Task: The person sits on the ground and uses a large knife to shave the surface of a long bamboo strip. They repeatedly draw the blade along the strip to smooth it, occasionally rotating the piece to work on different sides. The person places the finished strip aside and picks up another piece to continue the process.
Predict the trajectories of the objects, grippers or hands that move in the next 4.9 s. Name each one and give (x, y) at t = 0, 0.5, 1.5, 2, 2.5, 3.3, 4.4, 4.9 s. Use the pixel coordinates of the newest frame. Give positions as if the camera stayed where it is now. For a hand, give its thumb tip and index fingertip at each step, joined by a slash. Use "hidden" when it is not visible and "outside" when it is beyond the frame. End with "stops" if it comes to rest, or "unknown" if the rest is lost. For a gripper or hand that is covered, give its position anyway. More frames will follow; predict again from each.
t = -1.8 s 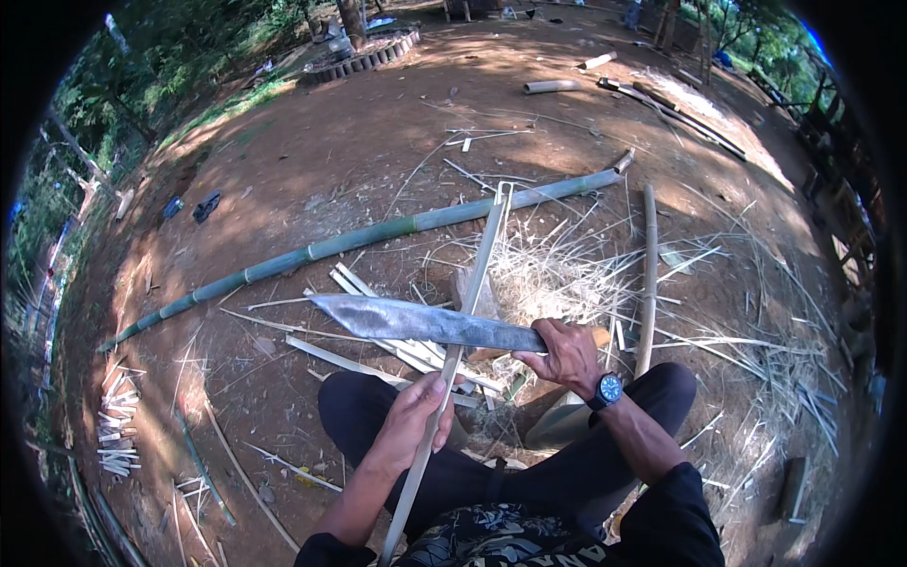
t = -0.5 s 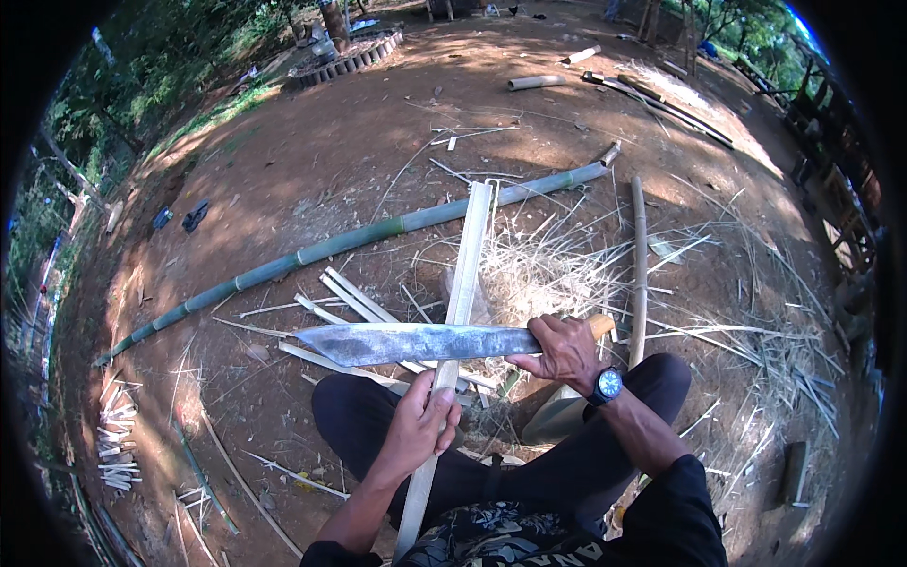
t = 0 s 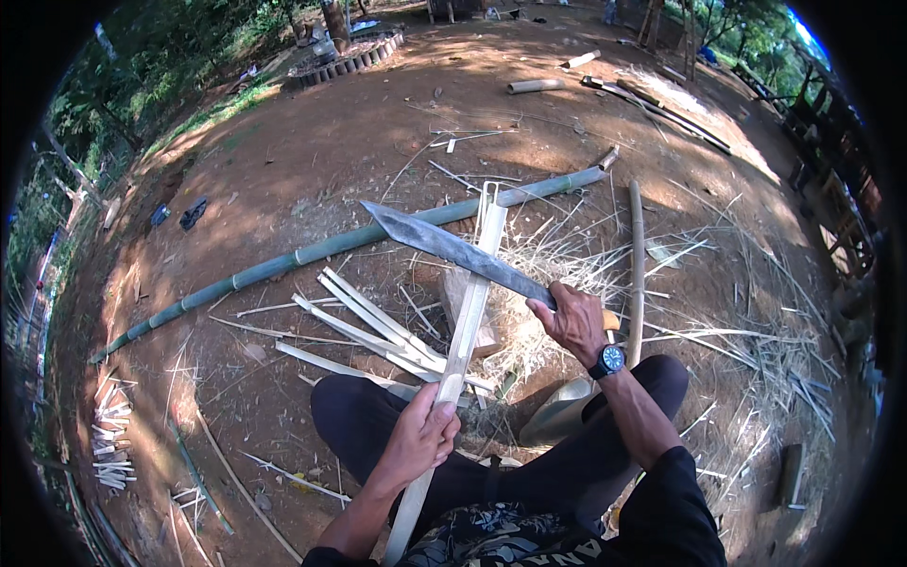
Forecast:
large machete with wooden handle: (482, 264) (479, 269) (599, 216) (597, 197) (549, 232) (505, 274) (536, 234) (490, 282)
long pale bamboo strip: (453, 371) (460, 375) (492, 370) (475, 349) (447, 340) (436, 345) (432, 328) (428, 332)
left hand: (455, 404)/(460, 405) (458, 412)/(461, 416) (441, 445)/(447, 447) (419, 438)/(417, 444) (381, 417)/(377, 422) (377, 415)/(375, 418) (365, 404)/(367, 434) (366, 404)/(368, 433)
right hand: (526, 302)/(556, 304) (533, 298)/(562, 296) (559, 247)/(568, 267) (593, 251)/(582, 260) (563, 281)/(565, 304) (524, 324)/(531, 344) (551, 287)/(555, 312) (523, 324)/(534, 342)

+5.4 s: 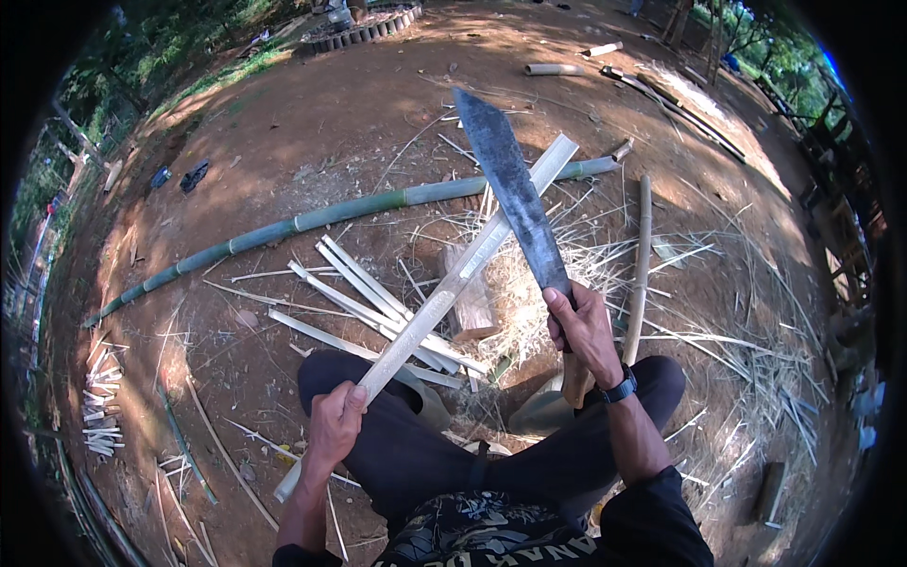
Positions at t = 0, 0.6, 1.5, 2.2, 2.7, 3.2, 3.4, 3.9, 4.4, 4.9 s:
large machete with wooden handle: (531, 230) (505, 247) (455, 287) (519, 235) (604, 196) (571, 202) (509, 248) (512, 242) (442, 319) (452, 303)
long pale bamboo strip: (429, 313) (426, 313) (417, 317) (486, 320) (515, 317) (472, 260) (461, 255) stops
left hand: (361, 386)/(357, 413) (360, 382)/(358, 411) (363, 378)/(368, 405) (438, 388)/(442, 378) (404, 436)/(403, 451) (352, 394)/(353, 425) (352, 389)/(355, 418) (359, 382)/(358, 415) (368, 377)/(369, 405) (373, 382)/(379, 405)
right hand: (546, 290)/(549, 314) (525, 307)/(528, 329) (489, 343)/(500, 361) (496, 300)/(501, 306) (574, 244)/(575, 257) (585, 255)/(582, 279) (537, 298)/(546, 317) (536, 300)/(536, 324) (489, 364)/(506, 374) (497, 355)/(511, 373)

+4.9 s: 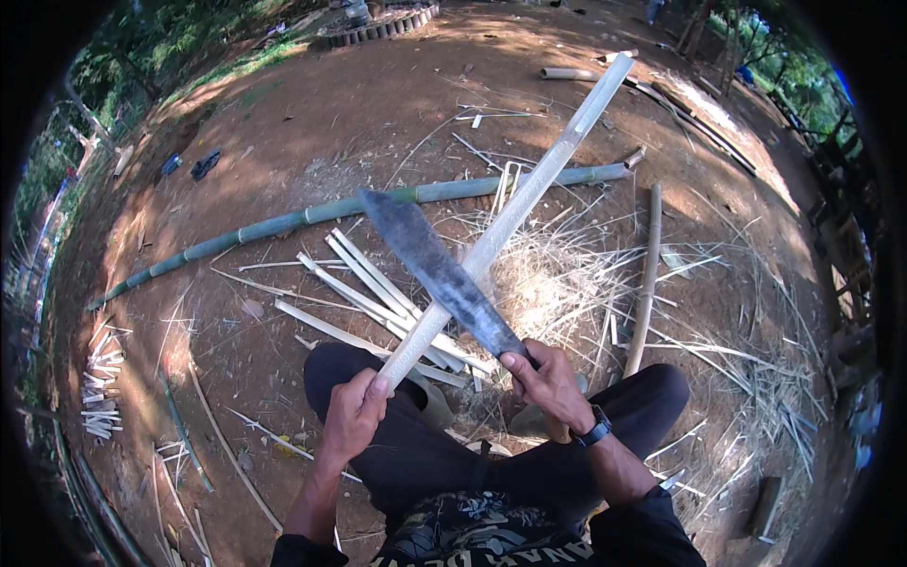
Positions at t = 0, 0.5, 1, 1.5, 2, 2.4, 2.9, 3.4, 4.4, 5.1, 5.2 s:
large machete with wooden handle: (465, 301) (545, 236) (501, 272) (502, 271) (454, 314) (463, 312) (574, 227) (576, 217) (584, 219) (488, 286) (499, 277)
long pale bamboo strip: (483, 252) (493, 261) (496, 258) (498, 263) (505, 262) (501, 249) (552, 283) (549, 290) (526, 248) (512, 252) (512, 251)
left hand: (383, 375)/(386, 399) (374, 382)/(372, 403) (378, 373)/(372, 394) (389, 372)/(386, 393) (405, 364)/(408, 381) (413, 359)/(422, 386) (461, 390)/(459, 397) (440, 403)/(443, 423) (395, 377)/(402, 408) (397, 368)/(403, 397) (397, 368)/(403, 398)
right hand: (507, 355)/(519, 374) (562, 292)/(562, 319) (527, 328)/(531, 350) (525, 328)/(526, 355) (494, 370)/(503, 384) (497, 359)/(505, 378) (542, 288)/(548, 290) (550, 282)/(555, 284) (587, 277)/(586, 304) (527, 333)/(540, 352) (533, 326)/(543, 348)

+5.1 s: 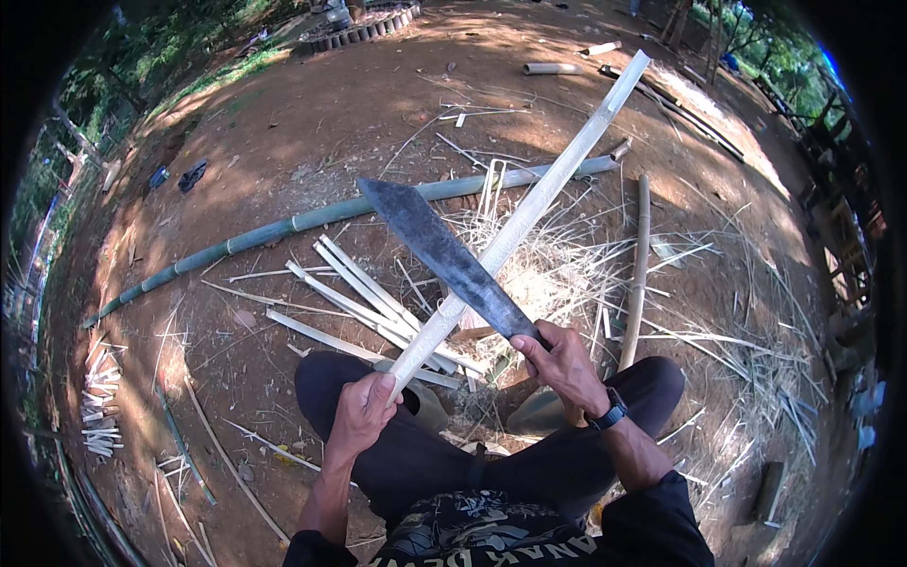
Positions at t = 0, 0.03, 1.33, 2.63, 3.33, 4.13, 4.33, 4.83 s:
large machete with wooden handle: (476, 286) (486, 277) (533, 239) (458, 316) (490, 265) (583, 166) (587, 176) (611, 222)
long pale bamboo strip: (499, 251) (499, 250) (498, 248) (465, 270) (485, 248) (540, 245) (543, 246) (560, 267)
left hand: (388, 374)/(396, 402) (387, 374)/(396, 402) (373, 384)/(386, 418) (381, 378)/(399, 411) (407, 376)/(432, 406) (469, 401)/(472, 400) (454, 396)/(463, 389) (428, 373)/(447, 372)
right hand: (518, 333)/(532, 351) (523, 325)/(535, 347) (550, 302)/(553, 328) (483, 360)/(497, 377) (504, 332)/(512, 346) (535, 251)/(542, 252) (541, 250)/(547, 252) (563, 259)/(570, 267)

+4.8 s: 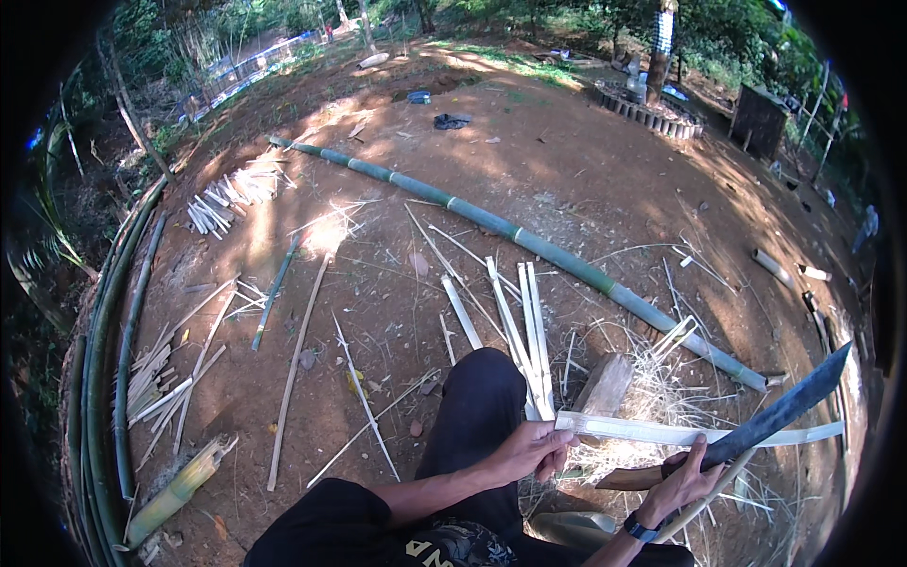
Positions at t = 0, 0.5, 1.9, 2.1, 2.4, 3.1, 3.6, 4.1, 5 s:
large machete with wooden handle: (751, 432) (753, 422) (673, 391) (665, 388) (660, 399) (693, 408) (751, 439) (712, 429) (799, 318)
long pale bamboo strip: (704, 438) (703, 432) (672, 329) (673, 324) (667, 324) (681, 272) (684, 256) (728, 247) (785, 262)
left hand: (569, 437)/(574, 447) (561, 436)/(564, 458) (649, 374)/(635, 388) (642, 374)/(631, 387) (633, 377)/(624, 388) (612, 367)/(607, 384) (605, 362)/(600, 377) (612, 371)/(597, 386) (623, 417)/(611, 427)
right hand: (707, 435)/(704, 443) (710, 431)/(708, 439) (621, 422)/(628, 428) (614, 417)/(622, 423) (611, 418)/(620, 422) (644, 443)/(653, 444) (707, 466)/(717, 463) (673, 463)/(678, 467) (760, 321)/(765, 329)

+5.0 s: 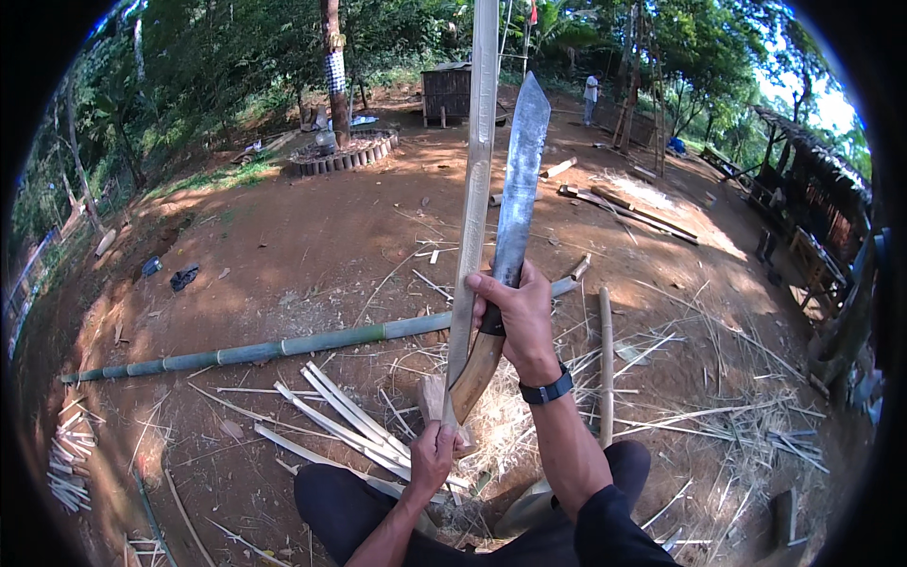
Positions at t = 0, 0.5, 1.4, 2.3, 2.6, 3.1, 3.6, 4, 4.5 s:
large machete with wooden handle: (512, 238) (475, 276) (449, 286) (610, 247) (570, 343) (502, 399) (403, 429) (413, 392) (429, 390)
long pale bamboo strip: (475, 206) (416, 253) (372, 350) (335, 352) (316, 349) (346, 426) (391, 443) (405, 446) (412, 443)
left hand: (449, 425)/(452, 437) (419, 332)/(421, 325) (374, 346)/(378, 353) (337, 342)/(342, 349) (323, 335)/(330, 347) (342, 395)/(360, 405) (390, 422)/(404, 436) (399, 431)/(415, 449) (407, 445)/(419, 464)
right hand: (474, 274)/(488, 274) (447, 324)/(458, 319) (437, 339)/(449, 335) (573, 283)/(581, 279) (560, 359)/(562, 357) (504, 403)/(488, 401) (475, 439)/(479, 427) (480, 411)/(481, 406) (496, 408)/(496, 404)

